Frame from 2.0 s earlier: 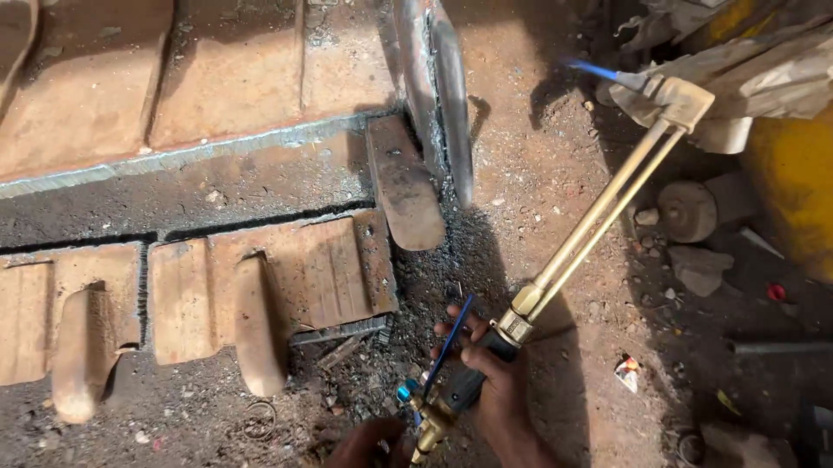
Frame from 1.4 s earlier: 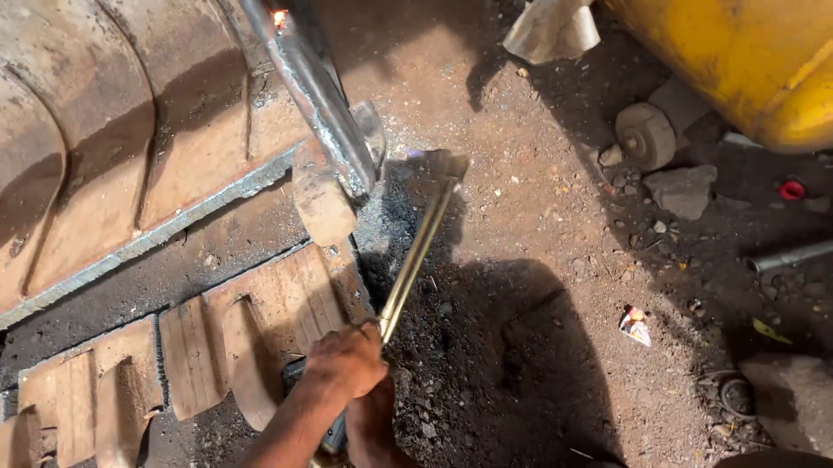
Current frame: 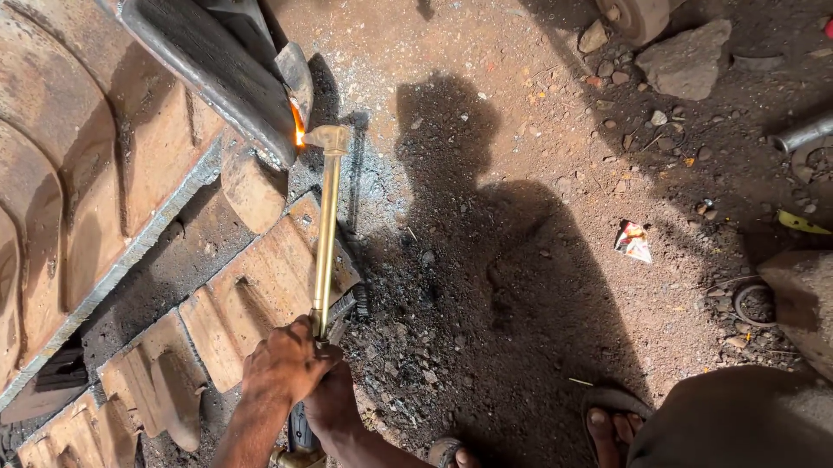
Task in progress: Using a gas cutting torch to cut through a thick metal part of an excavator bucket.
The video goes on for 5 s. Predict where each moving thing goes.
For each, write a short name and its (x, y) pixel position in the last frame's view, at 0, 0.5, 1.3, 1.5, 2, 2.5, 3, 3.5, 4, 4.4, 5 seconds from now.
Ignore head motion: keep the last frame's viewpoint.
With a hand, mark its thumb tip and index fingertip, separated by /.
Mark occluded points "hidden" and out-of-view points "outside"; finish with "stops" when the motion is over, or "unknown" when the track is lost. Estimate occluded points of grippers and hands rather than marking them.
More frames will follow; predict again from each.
brass gas cutting torch: (320, 309) (323, 312) (338, 298) (340, 284) (351, 285) (355, 307) (355, 284) (349, 282) stops
left hand: (331, 360)/(307, 337) (327, 364)/(306, 348) (368, 335)/(347, 338) (365, 301)/(360, 318) (381, 290)/(374, 292) (367, 288)/(380, 295) (382, 289)/(386, 266) (377, 283)/(381, 268) (380, 282)/(383, 272) (378, 271)/(373, 283) (376, 269)/(370, 289)
right hand: (304, 344)/(288, 368) (289, 366)/(285, 378) (313, 386)/(319, 370) (320, 378)/(323, 365) (352, 413)/(353, 383) (367, 410)/(361, 385) (360, 388)/(359, 369) (350, 397)/(353, 374) (358, 396)/(356, 366) (354, 394)/(358, 369) (355, 396)/(357, 374)

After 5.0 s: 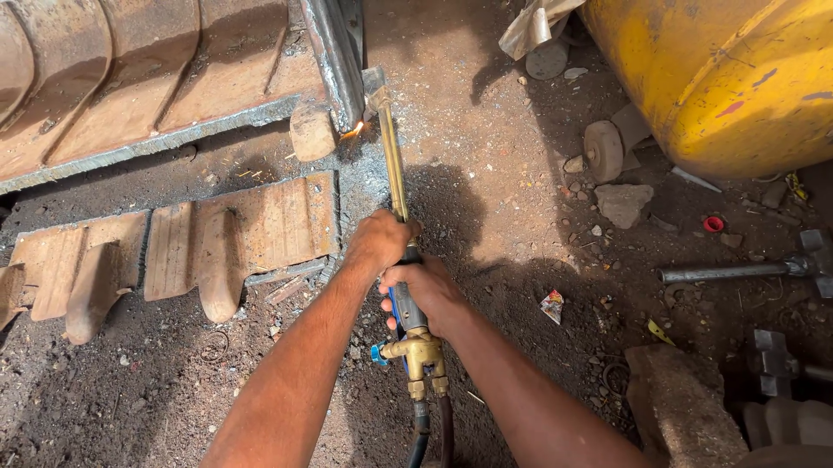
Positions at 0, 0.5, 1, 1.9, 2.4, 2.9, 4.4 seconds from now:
left hand: (421, 226)/(402, 243) (420, 227)/(404, 241) (420, 232)/(410, 238) (426, 227)/(402, 242) (422, 223)/(385, 229) stops

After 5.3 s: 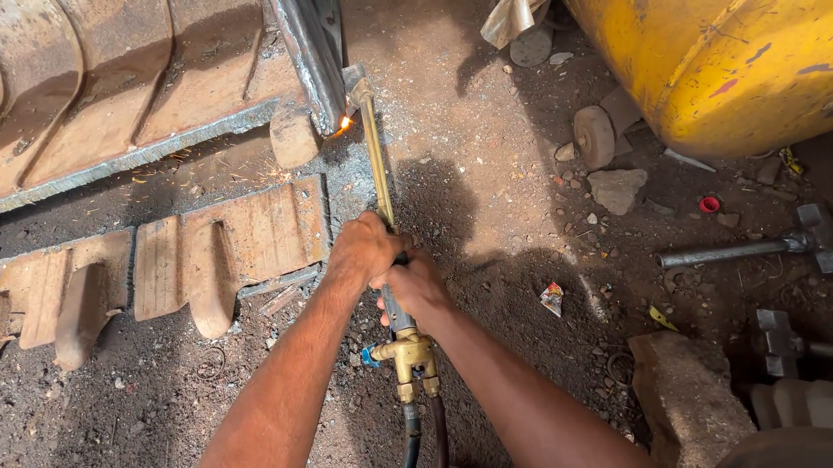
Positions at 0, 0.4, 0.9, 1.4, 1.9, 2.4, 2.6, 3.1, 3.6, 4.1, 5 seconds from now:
left hand: (417, 241)/(386, 246) (418, 246)/(386, 244) (418, 240)/(378, 241) (412, 234)/(374, 241) (412, 233)/(372, 238) (411, 231)/(375, 241) (412, 231)/(374, 239) (408, 230)/(373, 240) stops
right hand: (376, 280)/(376, 275) (375, 281)/(375, 277) (377, 280)/(376, 279) (377, 277)/(375, 279) (377, 280)/(375, 279) (375, 274)/(375, 277) (376, 275)/(376, 277) (377, 274)/(376, 275) (373, 262)/(377, 277) (371, 258)/(376, 275) (377, 255)/(377, 274)

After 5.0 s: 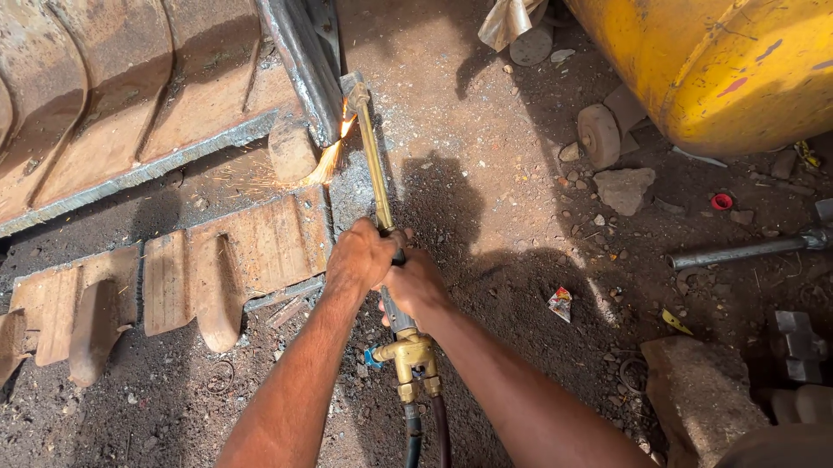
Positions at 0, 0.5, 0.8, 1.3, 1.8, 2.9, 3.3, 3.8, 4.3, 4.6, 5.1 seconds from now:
left hand: (404, 231)/(374, 246) (405, 232)/(370, 247) (405, 232)/(371, 246) (402, 231)/(371, 246) (403, 231)/(373, 249) (408, 236)/(386, 261) (409, 238)/(388, 258) (407, 233)/(380, 259) (409, 234)/(376, 257) (407, 233)/(370, 255) (400, 237)/(375, 263)
right hand: (377, 259)/(378, 279) (370, 261)/(376, 284) (370, 263)/(375, 281) (370, 265)/(375, 283) (366, 263)/(374, 282) (387, 273)/(382, 278) (378, 265)/(381, 282) (378, 264)/(380, 280) (381, 272)/(380, 280) (382, 267)/(379, 278) (381, 281)/(376, 282)

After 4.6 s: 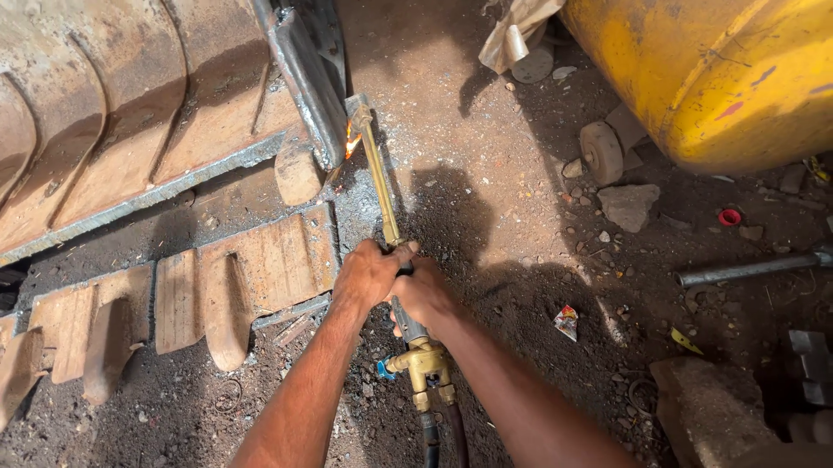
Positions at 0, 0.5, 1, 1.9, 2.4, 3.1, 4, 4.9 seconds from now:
brass gas cutting torch: (392, 238) (388, 241) (389, 243) (391, 246) (392, 244) (390, 244) (379, 247) (335, 283)
left hand: (417, 245)/(381, 267) (410, 249)/(386, 275) (411, 250)/(381, 278) (411, 253)/(385, 282) (410, 255)/(383, 283) (411, 258)/(385, 267) (384, 357)/(343, 292) (275, 355)/(280, 302)
right hand: (393, 280)/(390, 290) (392, 293)/(388, 294) (391, 296)/(404, 279) (385, 296)/(384, 296) (388, 298)/(387, 295) (377, 289)/(372, 286) (372, 266)/(351, 264) (303, 301)/(300, 302)

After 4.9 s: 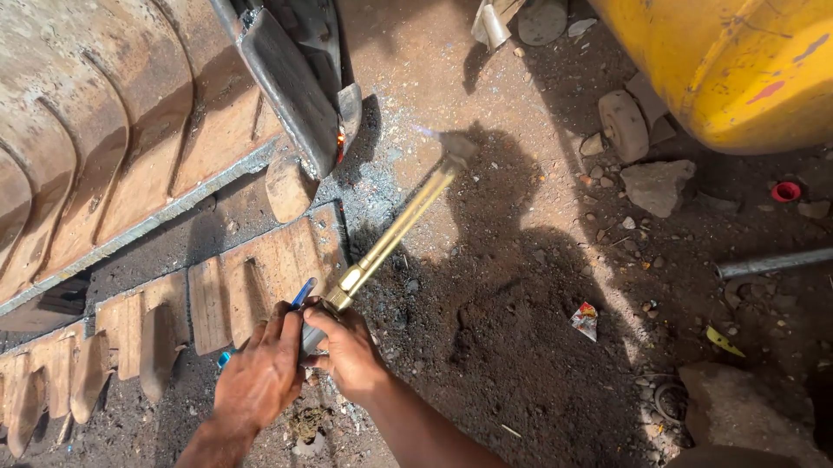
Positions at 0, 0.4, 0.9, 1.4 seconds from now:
brass gas cutting torch: (346, 286) (328, 294) (307, 292) (278, 296)
left hand: (296, 365)/(293, 312) (296, 342)/(285, 306) (267, 342)/(271, 293) (263, 338)/(257, 310)
right hand: (314, 311)/(313, 310) (298, 311)/(296, 309) (300, 335)/(336, 326) (256, 320)/(305, 288)

